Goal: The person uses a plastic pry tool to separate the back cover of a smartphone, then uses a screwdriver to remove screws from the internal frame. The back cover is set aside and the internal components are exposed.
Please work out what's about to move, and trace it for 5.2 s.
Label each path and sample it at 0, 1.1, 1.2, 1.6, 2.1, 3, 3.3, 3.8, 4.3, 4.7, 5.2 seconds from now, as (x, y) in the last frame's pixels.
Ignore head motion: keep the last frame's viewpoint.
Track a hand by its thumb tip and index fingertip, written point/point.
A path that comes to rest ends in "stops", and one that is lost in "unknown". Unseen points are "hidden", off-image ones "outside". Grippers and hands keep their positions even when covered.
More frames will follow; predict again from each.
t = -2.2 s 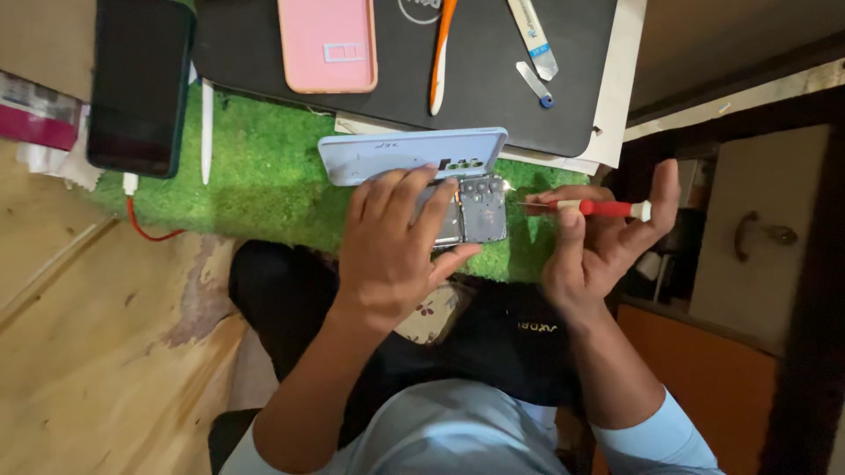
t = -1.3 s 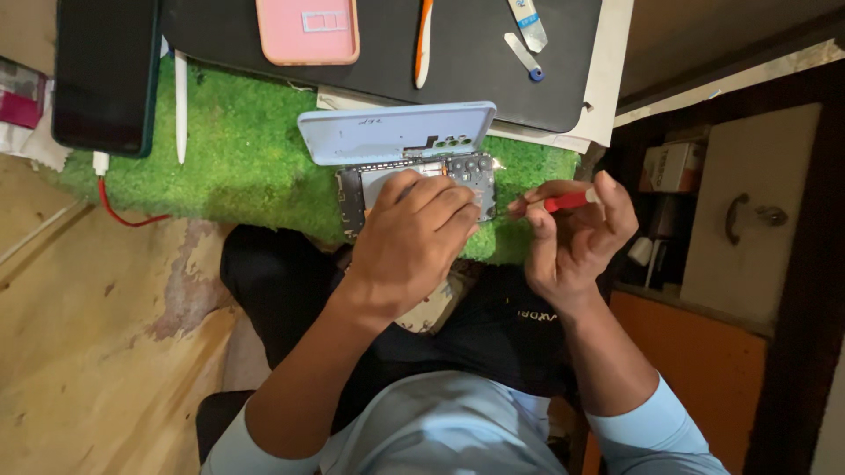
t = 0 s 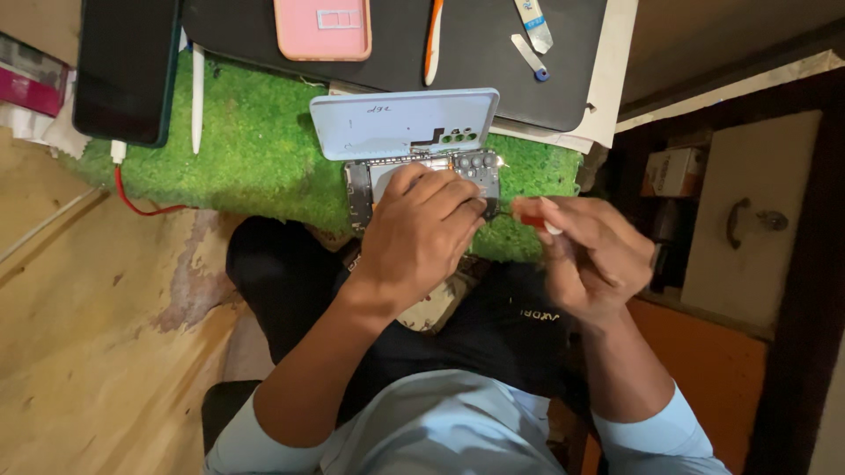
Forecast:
red precision screwdriver with white cap: (533, 220) (534, 214) (534, 215) (533, 215) (533, 210) (524, 214) (526, 214) (520, 216) (565, 211) (585, 204) (586, 198)
left hand: (477, 224)/(481, 206) (481, 223)/(484, 201) (481, 221)/(484, 199) (482, 221)/(483, 201) (486, 221)/(487, 200) (491, 219)/(488, 202) (494, 222)/(482, 211) (495, 212)/(483, 203) (485, 208)/(485, 200) (489, 207)/(482, 198) (294, 36)/(271, 31)
right hand: (549, 213)/(542, 199) (539, 213)/(543, 190) (540, 212)/(535, 192) (536, 215)/(539, 191) (540, 211)/(541, 184) (507, 214)/(535, 185) (516, 221)/(537, 186) (510, 221)/(531, 187) (568, 211)/(603, 180) (592, 206)/(629, 177) (588, 200)/(617, 169)

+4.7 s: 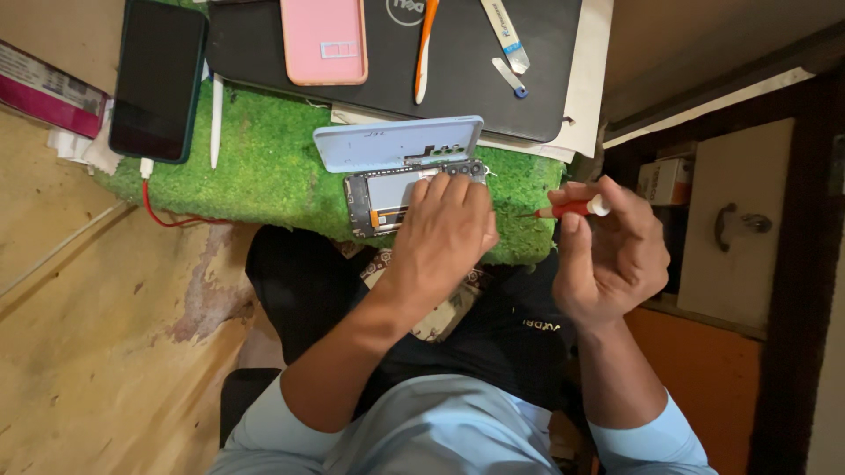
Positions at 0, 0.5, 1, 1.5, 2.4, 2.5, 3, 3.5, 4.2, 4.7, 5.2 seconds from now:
red precision screwdriver with white cap: (570, 208) (571, 203) (571, 199) (538, 192) (506, 204) (507, 203) (487, 216) (485, 213) (478, 204) (483, 200) (488, 196)
left hand: (485, 217)/(477, 208) (302, 65)/(282, 61) (276, 48)/(271, 45) (464, 244)/(464, 197) (453, 238)/(456, 189) (452, 238)/(455, 189) (429, 242)/(433, 198) (384, 247)/(363, 196) (387, 243)/(356, 182) (419, 231)/(401, 188) (444, 226)/(430, 199)
right hand: (577, 211)/(608, 182) (573, 205)/(597, 174) (577, 201)/(606, 169) (541, 195)/(560, 162) (504, 207)/(527, 177) (503, 208)/(526, 175) (483, 216)/(496, 195) (475, 214)/(489, 187) (477, 203)/(472, 176) (472, 198)/(478, 173) (477, 197)/(487, 167)

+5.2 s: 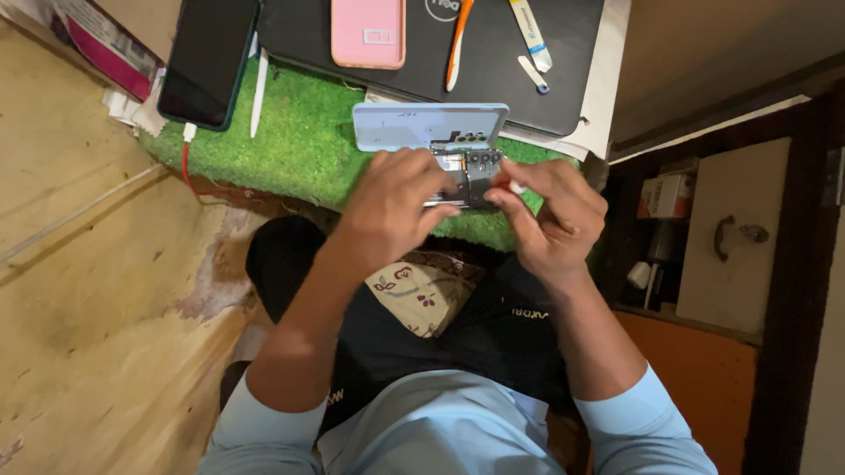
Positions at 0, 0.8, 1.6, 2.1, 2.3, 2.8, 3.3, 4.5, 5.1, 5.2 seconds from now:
red precision screwdriver with white cap: (503, 186) (474, 188) (483, 193) (511, 183) (549, 171) (553, 167) (559, 164) (547, 150) stops
left hand: (457, 218)/(446, 189) (479, 217)/(467, 194) (473, 208)/(469, 190) (461, 215)/(459, 192) (463, 208)/(459, 195) (466, 202)/(461, 188) (343, 42)/(330, 30) (467, 219)/(463, 149) stops
right hand: (493, 189)/(505, 158) (468, 206)/(476, 172) (486, 202)/(482, 167) (515, 184)/(516, 155) (554, 174)/(565, 143) (558, 167)/(570, 135) (565, 161)/(577, 131) (547, 149)/(567, 118) (542, 144)/(572, 123) (541, 142)/(572, 123)

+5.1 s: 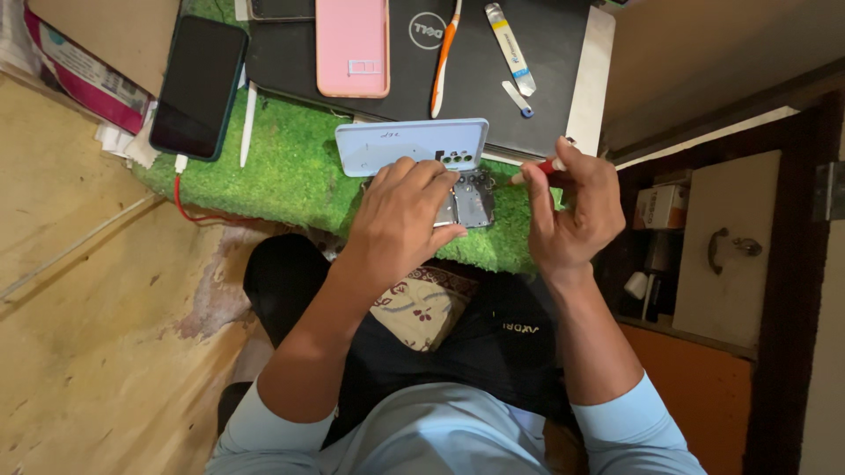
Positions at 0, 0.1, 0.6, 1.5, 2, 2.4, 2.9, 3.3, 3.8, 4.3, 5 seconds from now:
red precision screwdriver with white cap: (541, 169) (542, 169) (543, 169) (521, 180) (521, 177) (516, 174) (517, 177) (514, 179) (515, 186) (518, 189) (526, 183)
left hand: (458, 238)/(453, 172) (458, 238)/(453, 173) (459, 239)/(453, 173) (459, 239)/(455, 173) (459, 238)/(456, 172) (458, 238)/(455, 171) (459, 236)/(456, 170) (468, 231)/(466, 179) (482, 197)/(482, 188) stops
right hand: (531, 163)/(559, 142) (530, 161)/(560, 143) (530, 165)/(555, 145) (494, 187)/(516, 153) (503, 177)/(521, 144) (512, 177)/(520, 142) (504, 177)/(512, 143) (515, 187)/(509, 153) (512, 195)/(520, 160) (511, 195)/(527, 163) (531, 187)/(539, 159)

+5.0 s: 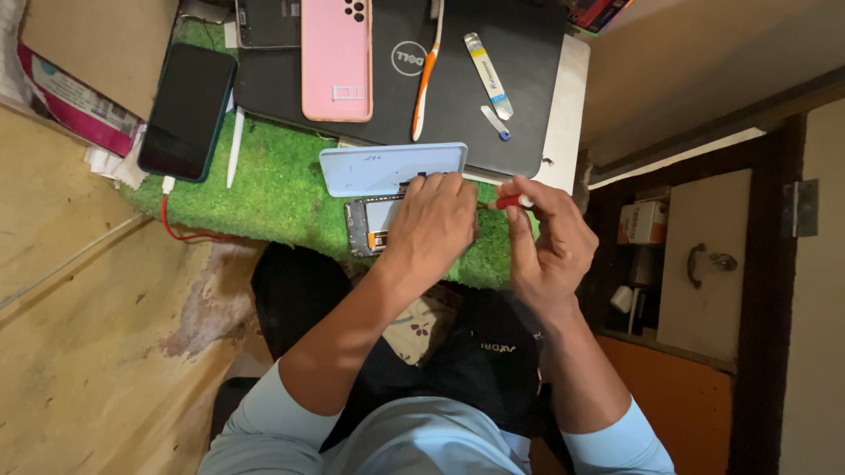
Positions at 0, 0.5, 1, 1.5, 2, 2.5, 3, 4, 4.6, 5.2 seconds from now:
red precision screwdriver with white cap: (507, 202) (554, 198) (558, 200) (549, 192) (513, 176) (518, 174) (518, 175) (509, 169) (503, 170) (501, 166)
left hand: (468, 210)/(464, 202) (471, 212)/(463, 200) (310, 100)/(298, 99) (327, 99)/(320, 87) (450, 255)/(441, 196) (442, 256)/(437, 195) (443, 257)/(443, 199) (447, 255)/(450, 213) (449, 260)/(428, 180) (452, 259)/(417, 184)
right hand: (513, 206)/(519, 179) (565, 201)/(577, 174) (567, 205)/(581, 178) (555, 196)/(570, 170) (518, 176)/(528, 150) (522, 174)/(533, 148) (519, 173)/(532, 147) (484, 178)/(503, 141) (480, 174)/(502, 142) (479, 169)/(496, 132)

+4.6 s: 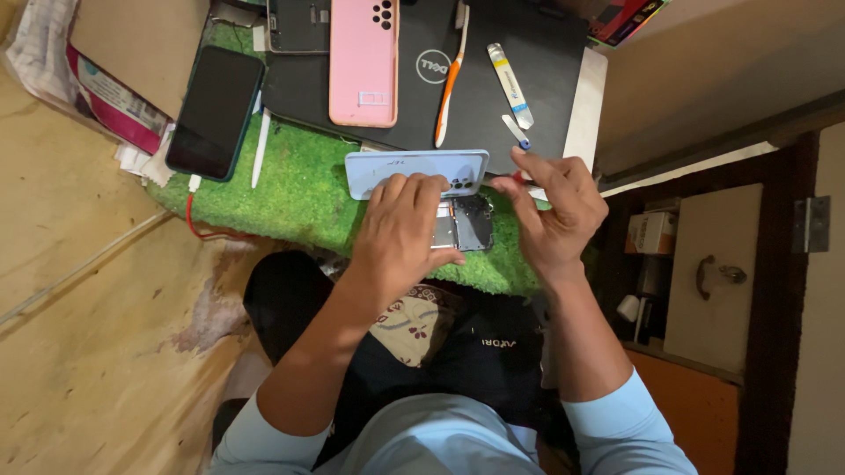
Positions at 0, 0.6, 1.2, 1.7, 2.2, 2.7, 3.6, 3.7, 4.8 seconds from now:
red precision screwdriver with white cap: (519, 178) (517, 174) (512, 173) (515, 171) (517, 174) (525, 169) (575, 165) (575, 164) (519, 174)
left hand: (462, 265)/(444, 185) (464, 264)/(432, 189) (465, 264)/(442, 204) (463, 207)/(461, 201) (475, 192)/(474, 193) (479, 188)/(476, 190) (489, 194)/(479, 200) (490, 195)/(478, 201) (456, 218)/(433, 200)
right hand: (495, 181)/(520, 150) (494, 175)/(514, 140) (508, 175)/(517, 138) (517, 175)/(520, 142) (522, 176)/(524, 137) (526, 168)/(536, 138) (579, 158)/(600, 131) (579, 159)/(599, 132) (517, 176)/(530, 144)

